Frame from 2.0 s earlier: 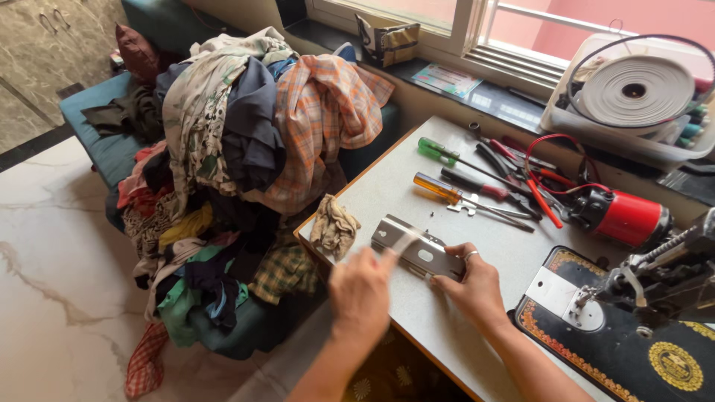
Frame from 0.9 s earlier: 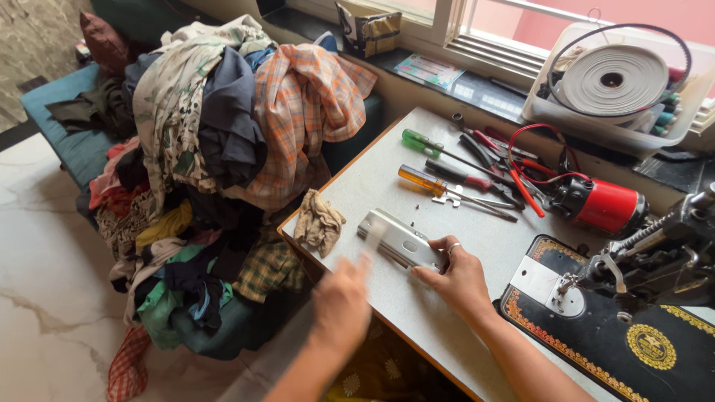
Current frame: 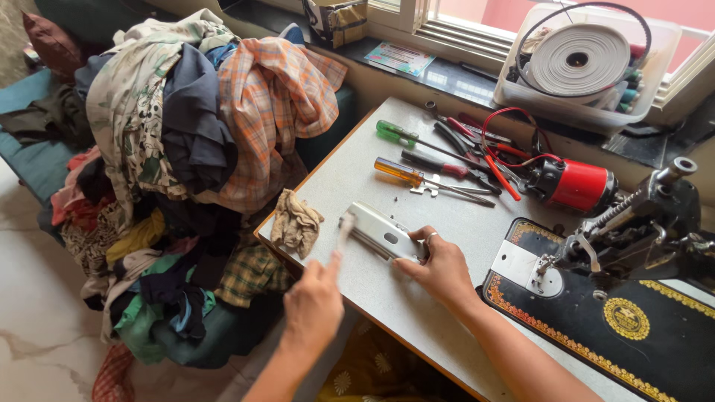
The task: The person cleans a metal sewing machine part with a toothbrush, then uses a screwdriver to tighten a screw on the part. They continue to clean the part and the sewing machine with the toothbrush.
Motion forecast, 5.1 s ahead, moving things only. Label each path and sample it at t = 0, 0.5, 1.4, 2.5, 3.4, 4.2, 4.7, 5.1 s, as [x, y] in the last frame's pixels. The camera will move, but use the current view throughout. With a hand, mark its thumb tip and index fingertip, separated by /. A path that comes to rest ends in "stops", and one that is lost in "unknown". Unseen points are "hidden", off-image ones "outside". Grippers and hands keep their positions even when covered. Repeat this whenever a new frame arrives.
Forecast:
red and white toothbrush: [337, 252] [374, 260] [376, 259] [344, 241] [366, 254] [383, 242] [367, 214] [336, 222]
left hand: [332, 278]/[337, 253] [361, 295]/[370, 265] [366, 282]/[370, 254] [336, 277]/[338, 249] [355, 289]/[361, 256] [347, 263]/[375, 241] [342, 218]/[367, 215] [310, 224]/[328, 219]
right hand: [397, 261]/[412, 238] [393, 259]/[409, 236] [390, 261]/[411, 238] [393, 262]/[411, 238] [398, 259]/[416, 231] [417, 239]/[414, 228] [421, 233]/[423, 227] [423, 234]/[423, 227]

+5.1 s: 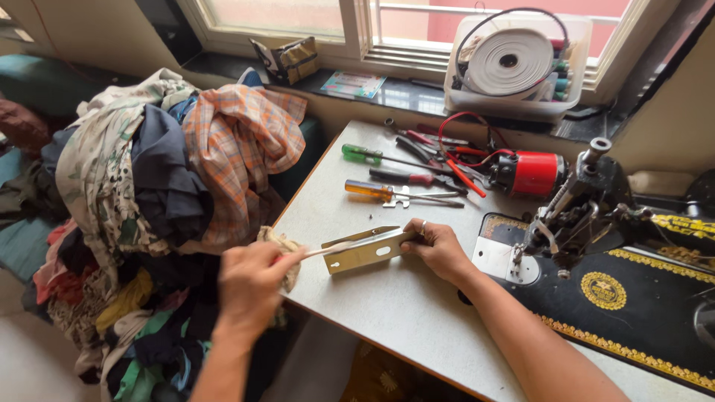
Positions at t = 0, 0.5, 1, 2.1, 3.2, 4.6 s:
red and white toothbrush: [313, 254] [296, 253] [368, 242] [333, 249] [322, 239] [316, 246]
metal sewing machine face plate: [364, 249] [366, 244] [369, 233] [381, 221] [372, 225] [390, 219]
left hand: [288, 261]/[305, 252] [272, 265]/[287, 252] [351, 271]/[350, 250] [336, 265]/[329, 250] [323, 259]/[323, 238] [316, 261]/[316, 257]
right hand: [403, 246]/[401, 240] [401, 245]/[403, 241] [399, 240]/[401, 236] [410, 254]/[415, 220] [419, 236]/[401, 221] [428, 220]/[421, 225]

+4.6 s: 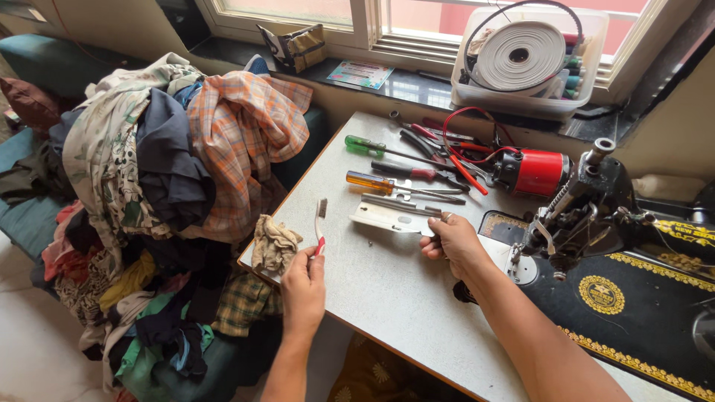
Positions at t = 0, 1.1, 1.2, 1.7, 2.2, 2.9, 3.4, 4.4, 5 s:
red and white toothbrush: [320, 239] [320, 210] [304, 220] [368, 201] [346, 208] [366, 244] [348, 237] [354, 248] [330, 273]
metal sewing machine face plate: [394, 216] [427, 166] [444, 157] [443, 163] [405, 206] [388, 237] [391, 232] [396, 229] [396, 227]
left hand: [319, 254]/[319, 250] [324, 231]/[320, 215] [313, 242]/[312, 228] [375, 202]/[378, 209] [354, 227]/[354, 221] [350, 252]/[366, 238] [333, 250]/[348, 236] [347, 264]/[353, 245] [333, 292]/[336, 263]
right hand: [433, 219]/[426, 223] [469, 193]/[460, 191] [484, 188]/[476, 185] [484, 191]/[476, 191] [445, 212]/[435, 209] [428, 232]/[422, 239] [430, 230]/[423, 232] [436, 229]/[429, 231] [437, 224]/[432, 218]

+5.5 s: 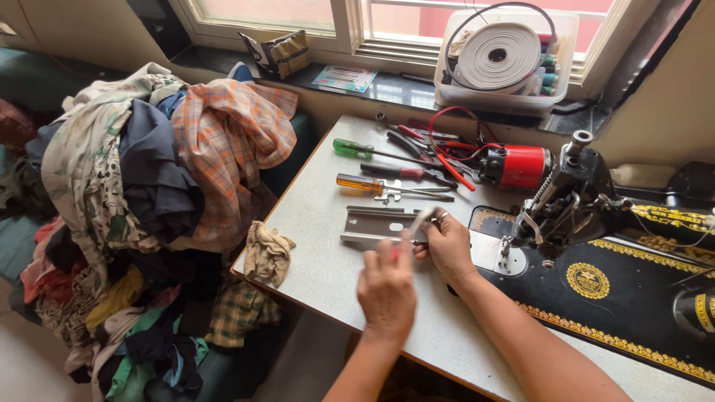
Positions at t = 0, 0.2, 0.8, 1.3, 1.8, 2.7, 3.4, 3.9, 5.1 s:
red and white toothbrush: [403, 241] [372, 242] [332, 232] [325, 229] stops
metal sewing machine face plate: [380, 227] [382, 228] [387, 200] [390, 201] [377, 220] [546, 180] [538, 186] [540, 187] [551, 183]
left hand: [394, 255]/[401, 232] [361, 262]/[370, 233] [322, 249]/[322, 226] [419, 240]/[390, 196] [400, 246]/[368, 202] [537, 235]/[544, 165] [544, 231]/[545, 155] [548, 237]/[546, 158] [385, 201]/[379, 203]
right hand: [423, 220]/[417, 218] [421, 223]/[415, 217] [429, 215]/[426, 210] [417, 225]/[407, 221] [429, 216]/[426, 213] [554, 180]/[548, 137] [551, 177]/[554, 142] [556, 180]/[556, 146] [565, 177]/[568, 143]

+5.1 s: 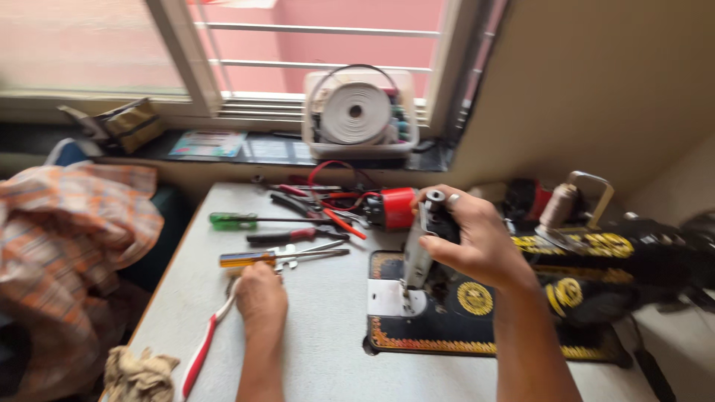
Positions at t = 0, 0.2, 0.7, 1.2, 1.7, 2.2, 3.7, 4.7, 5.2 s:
left hand: [273, 275]/[267, 279] [271, 259]/[266, 263] [410, 211]/[415, 210] [413, 216]/[417, 214] [409, 216]/[412, 213] [410, 219]/[413, 218] [405, 222]/[408, 220] [409, 217]/[415, 216] [409, 217]/[411, 214]
right hand: [427, 243]/[422, 208] [427, 243]/[420, 207] [425, 237]/[418, 201] [421, 243]/[411, 198] [423, 243]/[421, 197] [418, 247]/[423, 190] [419, 256]/[420, 201] [421, 246]/[415, 203] [425, 242]/[420, 197]

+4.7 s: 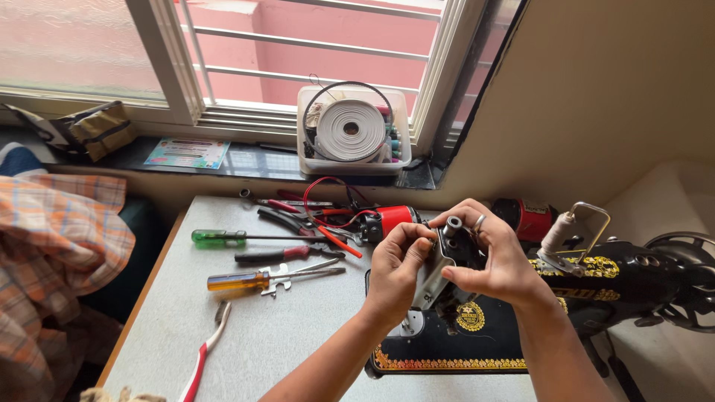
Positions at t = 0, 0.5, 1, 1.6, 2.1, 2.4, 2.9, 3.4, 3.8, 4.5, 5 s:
metal sewing machine face plate: [433, 272] [437, 265] [428, 265] [434, 267] [433, 272] [434, 277] [429, 276] [433, 276] [433, 278] [440, 284] [442, 285]
right hand: [446, 272]/[436, 227] [452, 268]/[442, 221] [444, 269]/[435, 222] [447, 267]/[436, 225] [440, 276]/[432, 225] [451, 279]/[425, 229] [448, 278]/[439, 229] [455, 277]/[439, 227] [456, 279]/[439, 227] [461, 281]/[442, 230] [465, 282]/[447, 229]

